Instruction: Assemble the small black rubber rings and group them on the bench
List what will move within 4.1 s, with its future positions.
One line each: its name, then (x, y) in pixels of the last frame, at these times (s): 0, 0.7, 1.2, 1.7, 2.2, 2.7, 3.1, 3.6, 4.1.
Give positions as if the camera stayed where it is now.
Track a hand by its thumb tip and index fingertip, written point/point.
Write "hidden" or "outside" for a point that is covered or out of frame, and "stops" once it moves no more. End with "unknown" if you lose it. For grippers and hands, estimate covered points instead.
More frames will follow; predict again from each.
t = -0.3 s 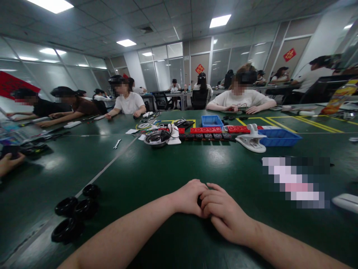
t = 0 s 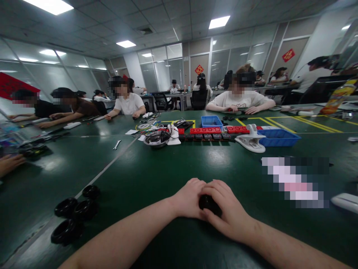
left hand: (212, 220)/(213, 197) (209, 216)/(208, 199) (209, 221)/(212, 203) (214, 217)/(210, 194) (209, 215)/(207, 201) (209, 220)/(210, 199) (214, 218)/(209, 196) (209, 216)/(207, 201) unknown
right hand: (207, 210)/(200, 198) (208, 204)/(203, 198) (214, 216)/(204, 222) (204, 201)/(205, 195) (210, 204)/(201, 200) (211, 214)/(199, 213) (204, 203)/(206, 196) (208, 206)/(202, 202) (206, 212)/(199, 197)

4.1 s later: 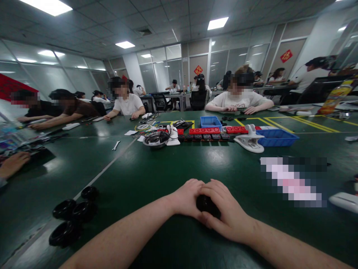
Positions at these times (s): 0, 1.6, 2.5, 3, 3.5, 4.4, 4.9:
small black ring: (209, 205) (209, 201) (207, 206) (208, 204) (208, 199) (210, 197) (211, 197)
right hand: (205, 212)/(198, 198) (205, 208)/(200, 195) (211, 211)/(203, 210) (207, 213)/(197, 199) (203, 204)/(206, 196) (214, 216)/(200, 215) (204, 200)/(206, 194)

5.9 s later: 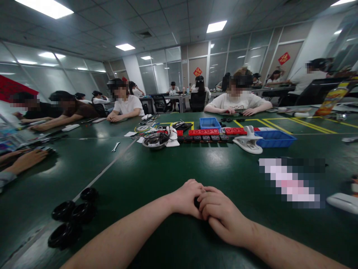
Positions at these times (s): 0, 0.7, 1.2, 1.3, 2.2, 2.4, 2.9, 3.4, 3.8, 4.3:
wide black ring: (197, 203) (202, 201) (201, 202) (200, 203) (205, 202) (205, 202) (198, 203) (202, 204) (203, 202) (203, 201)
left hand: (204, 220)/(203, 206) (211, 218)/(207, 196) (209, 218)/(208, 198) (207, 217)/(207, 201) (215, 222)/(210, 197) (213, 221)/(209, 199) (205, 221)/(204, 208) (209, 222)/(210, 198) (212, 217)/(210, 199) (212, 217)/(208, 199)
right hand: (212, 216)/(206, 225) (202, 204)/(203, 197) (206, 205)/(201, 199) (208, 207)/(201, 202) (201, 203)/(205, 198) (202, 202)/(207, 199) (212, 215)/(205, 223) (206, 210)/(198, 199) (203, 204)/(203, 196) (203, 204)/(204, 197)

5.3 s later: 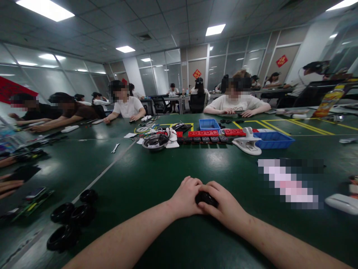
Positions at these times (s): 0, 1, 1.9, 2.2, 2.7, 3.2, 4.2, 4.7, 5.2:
wide black ring: (200, 199) (196, 186) (194, 209) (242, 210) (317, 212) (313, 216) (310, 219) stops
small black ring: (208, 198) (218, 182) (215, 185) (215, 185) (215, 185) (215, 185) (259, 267) outside (354, 208)
left hand: (208, 210)/(206, 193) (206, 199)/(197, 176) (184, 181)/(187, 170) (188, 183)/(186, 172) (188, 185)/(186, 172) unknown
right hand: (203, 203)/(198, 194) (214, 180)/(214, 173) (195, 219)/(186, 204) unknown

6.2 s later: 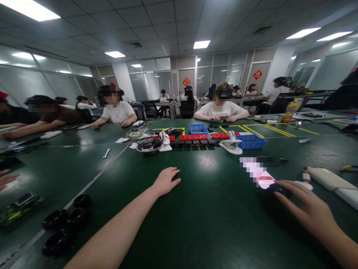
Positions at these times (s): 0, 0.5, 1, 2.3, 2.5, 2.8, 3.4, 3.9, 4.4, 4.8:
wide black ring: (58, 244) (58, 244) (58, 244) (58, 244) (58, 244) (51, 244) (61, 257) (174, 197) (194, 182) (194, 182)
left hand: (181, 179)/(180, 170) (181, 179)/(181, 170) (181, 179)/(180, 170) (88, 187)/(83, 181) (55, 207)/(45, 203) (68, 218)/(59, 230) outside/(77, 242) (180, 202)/(177, 192) (200, 194)/(193, 179) (196, 192)/(192, 182)

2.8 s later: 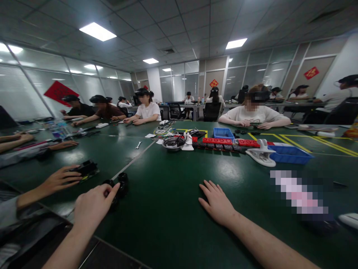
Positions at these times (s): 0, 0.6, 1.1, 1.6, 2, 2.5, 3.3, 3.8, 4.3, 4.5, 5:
wide black ring: (106, 200) (110, 212) (194, 192) (214, 182) (213, 182) (210, 184) (215, 184) (205, 183) (216, 185) stops
left hand: (117, 185)/(111, 193) (112, 221)/(119, 205) (199, 197)/(196, 188) (220, 196)/(213, 181) (215, 193)/(212, 183) (214, 198)/(219, 185) (216, 194)/(213, 185) (210, 194)/(213, 186) (221, 201)/(218, 181) (219, 195)/(215, 184) (216, 192)/(215, 182)
right hand: (199, 198)/(199, 185) (200, 198)/(199, 185) (209, 185)/(206, 177) (211, 179)/(211, 176) (209, 183)/(208, 179) (217, 189)/(213, 192) (211, 182)/(215, 181) (214, 188)/(209, 192) (212, 181)/(213, 176) (210, 182)/(215, 180) (214, 182)/(212, 177)

